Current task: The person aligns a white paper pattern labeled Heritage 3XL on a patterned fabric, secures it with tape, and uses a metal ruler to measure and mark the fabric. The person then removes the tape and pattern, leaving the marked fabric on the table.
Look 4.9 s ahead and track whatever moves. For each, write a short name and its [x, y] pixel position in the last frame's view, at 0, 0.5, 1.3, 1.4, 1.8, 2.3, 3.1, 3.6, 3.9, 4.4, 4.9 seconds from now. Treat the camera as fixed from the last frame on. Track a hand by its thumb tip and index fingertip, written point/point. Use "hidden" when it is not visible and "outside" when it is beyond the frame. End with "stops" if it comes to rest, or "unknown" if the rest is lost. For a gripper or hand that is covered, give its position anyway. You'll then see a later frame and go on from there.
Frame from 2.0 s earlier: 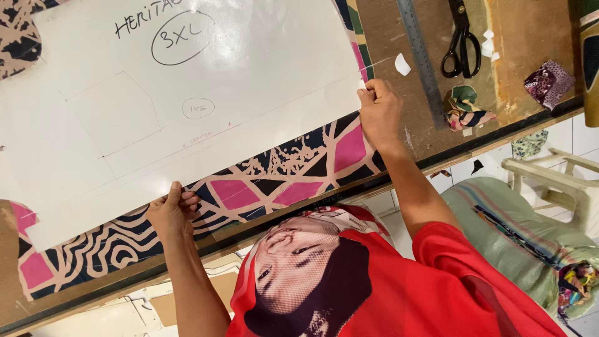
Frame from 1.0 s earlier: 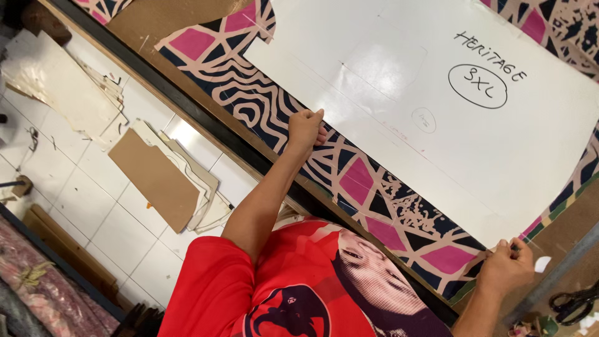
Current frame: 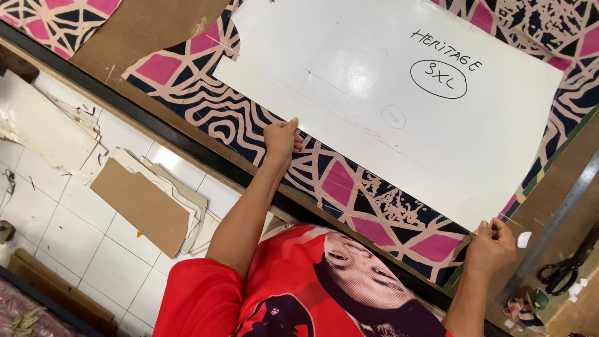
white paper pattern labeled Heritage 3XL: [398, 89] [408, 68] [433, 76] [404, 70] [437, 77] [439, 76] [436, 75] [435, 70] [424, 58] [402, 60] [392, 52]
left hand: [296, 118]/[297, 130] [308, 109]/[305, 120] [319, 98]/[319, 109] [318, 96]/[318, 107] [317, 93]/[317, 104] [320, 93]/[322, 105] [317, 96]/[317, 108] [318, 100]/[317, 112] [313, 93]/[309, 101] [272, 84]/[268, 88] [236, 47]/[217, 40]
right hand: [482, 226]/[488, 222] [496, 215]/[507, 212] [511, 216]/[515, 212] [513, 222]/[517, 218] [494, 219]/[501, 209] [493, 217]/[499, 209] [499, 224]/[504, 213] [509, 223]/[514, 214] [491, 220]/[504, 207] [487, 213]/[483, 207] [484, 211]/[482, 203]

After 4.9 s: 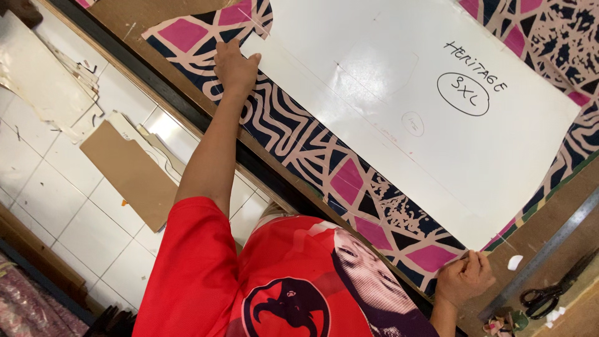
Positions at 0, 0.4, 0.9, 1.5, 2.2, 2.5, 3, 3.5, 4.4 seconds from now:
white paper pattern labeled Heritage 3XL: [416, 98] [422, 96] [423, 95] [419, 98] [417, 95] [413, 102] [401, 95] [417, 106] [416, 107]
left hand: [258, 57]/[238, 44] [258, 57]/[242, 49] [252, 53]/[245, 42] [250, 55]/[244, 43] [246, 54]/[241, 44] [244, 56]/[240, 46] [225, 58]/[224, 42] [230, 60]/[227, 47] [240, 65]/[236, 55]
right hand: [469, 261]/[468, 253] [478, 257]/[477, 250] [480, 255]/[479, 250] [479, 259]/[477, 253] [480, 255]/[478, 250] [473, 263]/[472, 257] [477, 266]/[483, 258] [476, 270]/[484, 262] [480, 282]/[486, 274]

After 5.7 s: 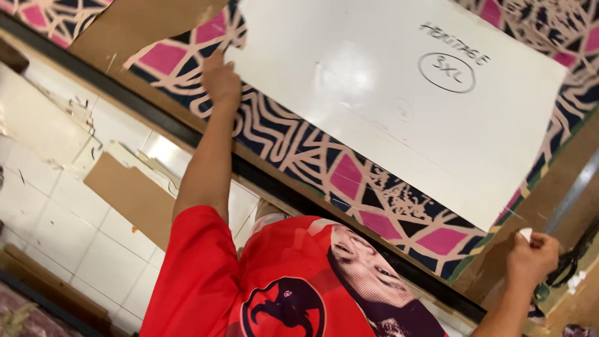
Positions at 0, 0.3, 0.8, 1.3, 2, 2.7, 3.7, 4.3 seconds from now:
white tailor's chalk piece: [525, 235] [464, 197] [354, 130] [371, 108] [347, 77] [264, 58] [241, 50] [230, 46]
left hand: [231, 64]/[223, 52] [225, 62]/[218, 55] [229, 57]/[222, 53] [230, 57]/[225, 61] [231, 59]/[226, 61] [226, 62]/[219, 63] [223, 67]/[225, 54] [232, 74]/[233, 60]
right hand: [520, 234]/[530, 238] [474, 199]/[476, 199] [353, 126]/[355, 127] [364, 116]/[372, 105] [343, 76]/[345, 73] [264, 56]/[265, 58] [243, 50]/[242, 46] [233, 47]/[229, 44]

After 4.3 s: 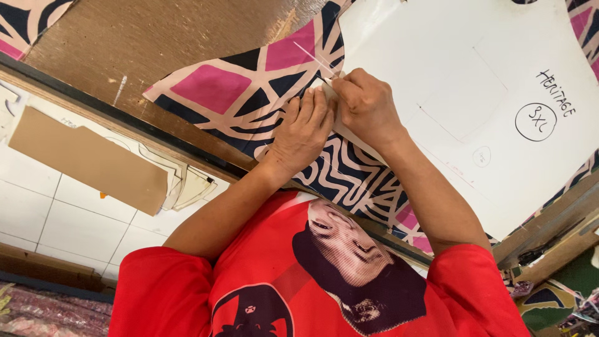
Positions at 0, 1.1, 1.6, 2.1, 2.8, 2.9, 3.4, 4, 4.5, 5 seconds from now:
white tailor's chalk piece: [330, 81] [340, 84] [330, 82] [408, 99] [356, 145] [349, 123] [336, 89] [315, 97] [298, 104] [298, 104]
white tailor's chalk piece: hidden hidden hidden hidden hidden hidden hidden hidden [344, 114] [380, 106]
left hand: [324, 120]/[327, 96] [323, 119]/[330, 97] [324, 120]/[328, 100] [308, 128]/[319, 112] [310, 76]/[328, 61] [343, 56]/[360, 46] [347, 80]/[365, 51] [342, 80]/[365, 45] [320, 47]/[342, 45] [315, 48]/[332, 50]
right hand: [338, 87]/[334, 82] [345, 89]/[344, 84] [341, 91]/[333, 83] [406, 101]/[410, 95] [356, 143]/[358, 135] [345, 120]/[345, 114] [336, 89]/[335, 90] [328, 90]/[324, 88] [347, 114]/[350, 104] [330, 115]/[334, 104]

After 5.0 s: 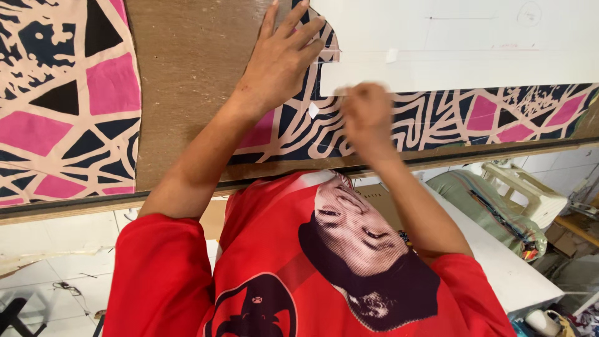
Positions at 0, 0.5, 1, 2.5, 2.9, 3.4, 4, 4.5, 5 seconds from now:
white tailor's chalk piece: [314, 110] [318, 109] [322, 67] [373, 102] [406, 104] [383, 106] [465, 107] [465, 122] [474, 119]
left hand: [301, 55]/[317, 46] [319, 42]/[330, 36] [321, 52]/[329, 41] [329, 93]/[340, 43] [333, 101]/[362, 70] [368, 114]/[367, 81] [375, 122]/[368, 89] [421, 111]/[424, 91] [437, 107]/[430, 94]
right hand: [347, 102]/[346, 90] [322, 107]/[323, 108] [323, 70]/[322, 70] [379, 105]/[376, 103] [410, 102]/[410, 103] [385, 113]/[386, 109] [471, 104]/[467, 106] [463, 118]/[465, 120] [479, 114]/[479, 118]

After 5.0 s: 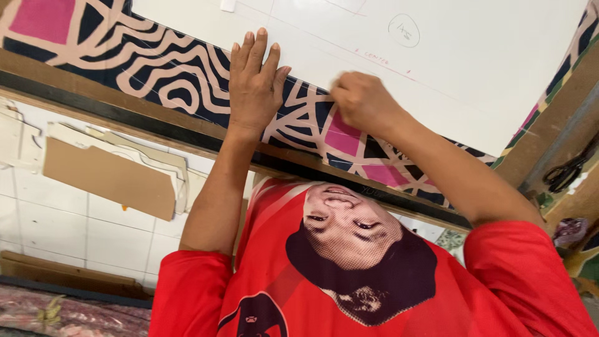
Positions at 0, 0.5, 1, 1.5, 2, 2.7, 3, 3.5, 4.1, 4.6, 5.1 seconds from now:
white tailor's chalk piece: [331, 95] [385, 108] [366, 110] [436, 129] [437, 125] [482, 145] [531, 155] [494, 152] outside outside outside
left hand: [289, 66]/[278, 45] [313, 75]/[313, 45] [351, 96]/[365, 77] [338, 97]/[356, 77] [403, 111]/[431, 96] [397, 112]/[434, 110] [401, 128]/[433, 109] [359, 76]/[389, 51] outside outside outside
right hand: [342, 92]/[341, 97] [394, 111]/[391, 110] [367, 116]/[375, 116] [446, 138]/[441, 132] [439, 138]/[442, 128] [492, 155]/[488, 146] [538, 170]/[535, 158] [491, 157]/[495, 158] outside outside outside

